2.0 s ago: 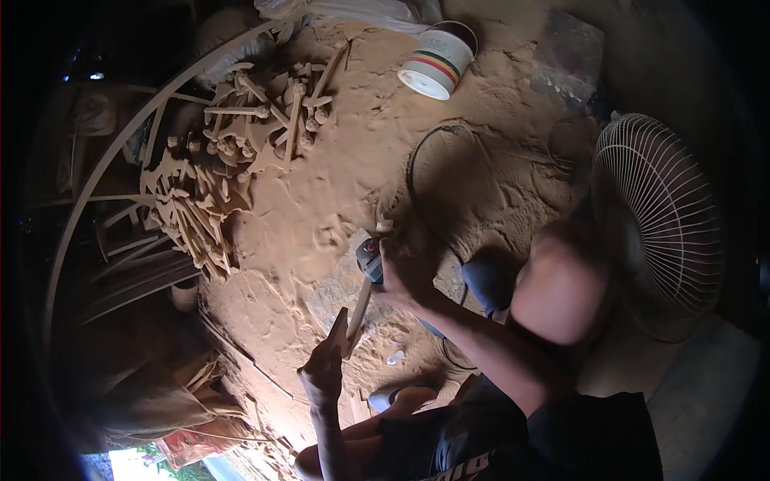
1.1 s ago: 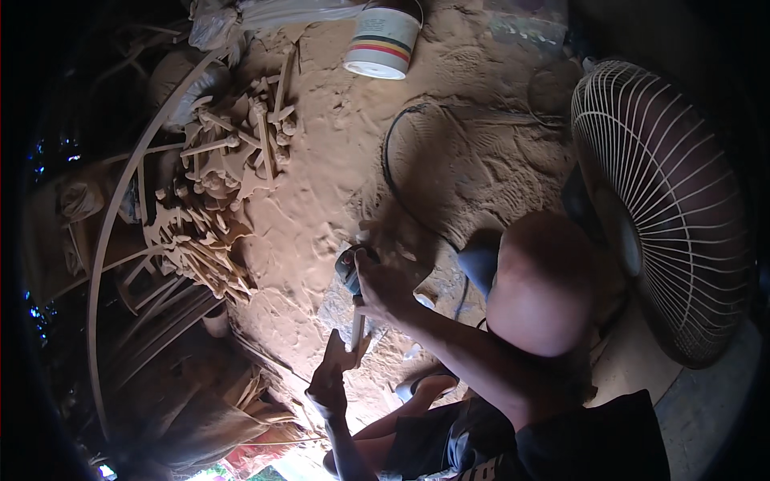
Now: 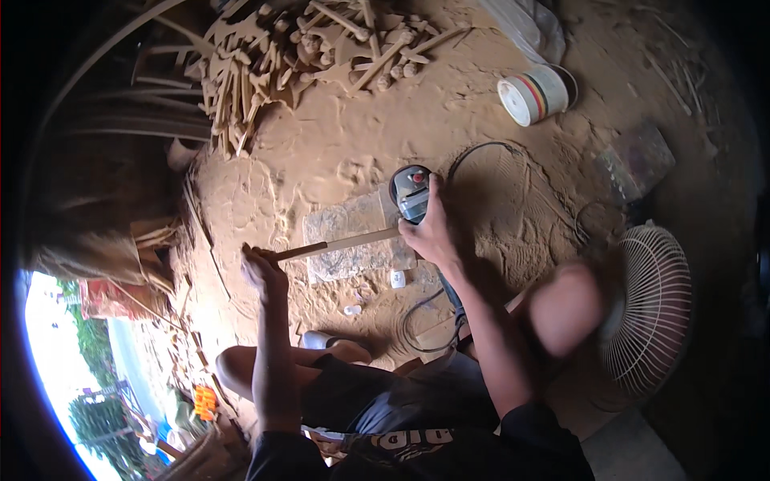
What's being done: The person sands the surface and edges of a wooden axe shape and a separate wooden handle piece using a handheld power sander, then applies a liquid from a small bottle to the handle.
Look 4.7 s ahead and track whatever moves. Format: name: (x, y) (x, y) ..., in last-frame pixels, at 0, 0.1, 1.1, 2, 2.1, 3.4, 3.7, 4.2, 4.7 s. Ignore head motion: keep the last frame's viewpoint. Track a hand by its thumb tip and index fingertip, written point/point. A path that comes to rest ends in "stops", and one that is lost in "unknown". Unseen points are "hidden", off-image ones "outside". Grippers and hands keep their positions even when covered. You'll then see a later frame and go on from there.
wooden toy axe: (331, 245) (324, 251) (312, 272) (322, 273) (326, 268) (397, 224) (355, 230) (374, 226) (383, 225)
handheld power sander: (416, 207) (401, 221) (341, 261) (388, 286) (397, 268) (434, 199) (450, 198) (374, 250) (406, 235)
left hand: (246, 243)/(261, 255) (242, 237)/(250, 251) (270, 227)/(281, 245) (268, 227)/(278, 243) (264, 227)/(272, 245) (397, 270)/(386, 265) (363, 258)/(367, 260) (357, 251)/(360, 248) (370, 252)/(368, 236)
right hand: (408, 220)/(435, 180) (393, 240)/(413, 188) (344, 276)/(334, 235) (390, 302)/(385, 255) (397, 287)/(399, 239) (426, 161)/(429, 162) (441, 151)/(438, 155) (343, 224)/(356, 211) (392, 263)/(399, 239)

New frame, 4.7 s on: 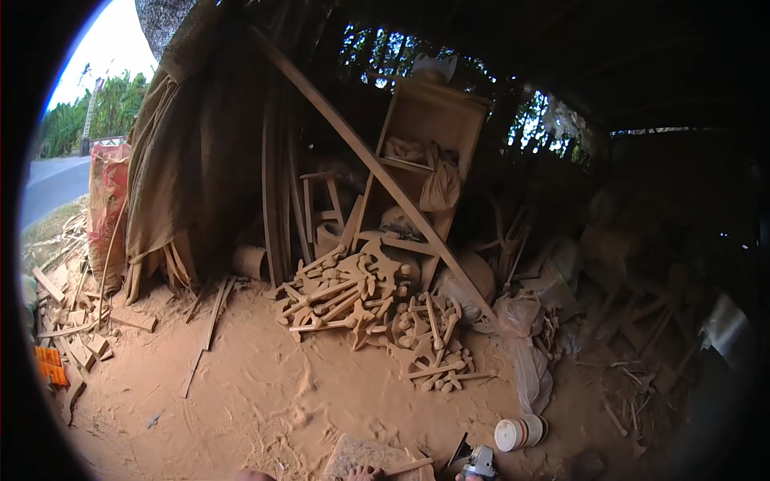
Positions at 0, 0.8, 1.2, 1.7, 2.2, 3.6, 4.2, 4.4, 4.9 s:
handheld power sander: (479, 467) outside outside outside outside outside outside outside outside
left hand: (380, 479)/(383, 470) (392, 475)/(383, 470) stops
right hand: (467, 477)/(465, 470) outside outside outside outside outside outside outside outside

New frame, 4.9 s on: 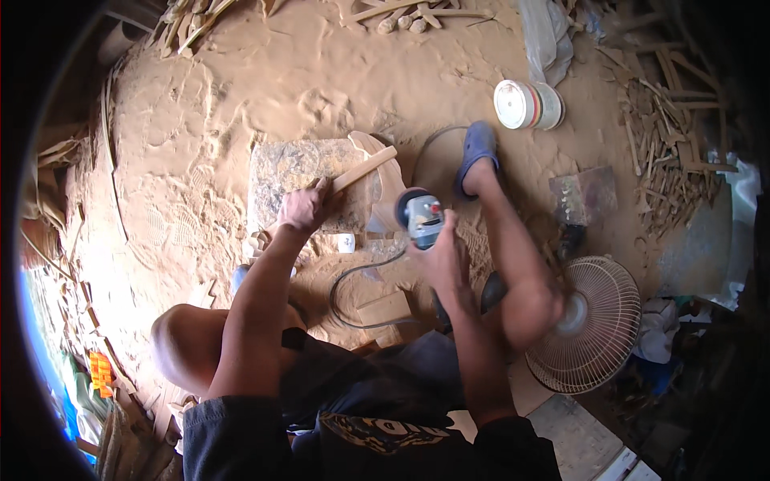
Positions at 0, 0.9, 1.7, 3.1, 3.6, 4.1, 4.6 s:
wooden toy axe: (360, 171) (359, 172) (359, 172) (362, 164) (335, 234) (350, 240) (346, 238)
handheld power sander: (425, 228) (403, 229) (415, 232) (471, 213) (429, 217) (365, 222) (363, 219)
left hand: (338, 196)/(327, 189) (338, 196)/(327, 190) (341, 196)/(328, 188) (341, 192)/(326, 188) (366, 265)/(360, 266) (377, 270)/(372, 269) (376, 271)/(369, 269)
right hand: (417, 242)/(450, 212) (400, 244)/(426, 208) (407, 247)/(439, 213) (453, 215)/(488, 201) (408, 228)/(452, 192) (353, 239)/(385, 187) (355, 238)/(387, 198)

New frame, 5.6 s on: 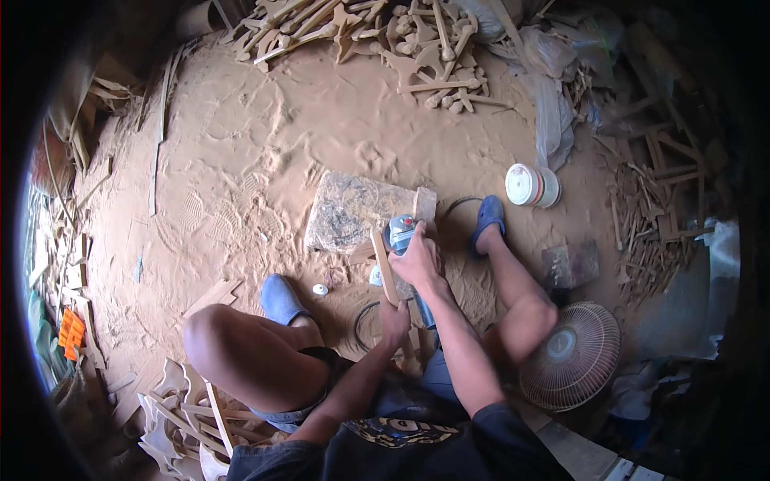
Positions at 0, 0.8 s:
right hand: (395, 253)/(426, 220) (404, 263)/(435, 234)

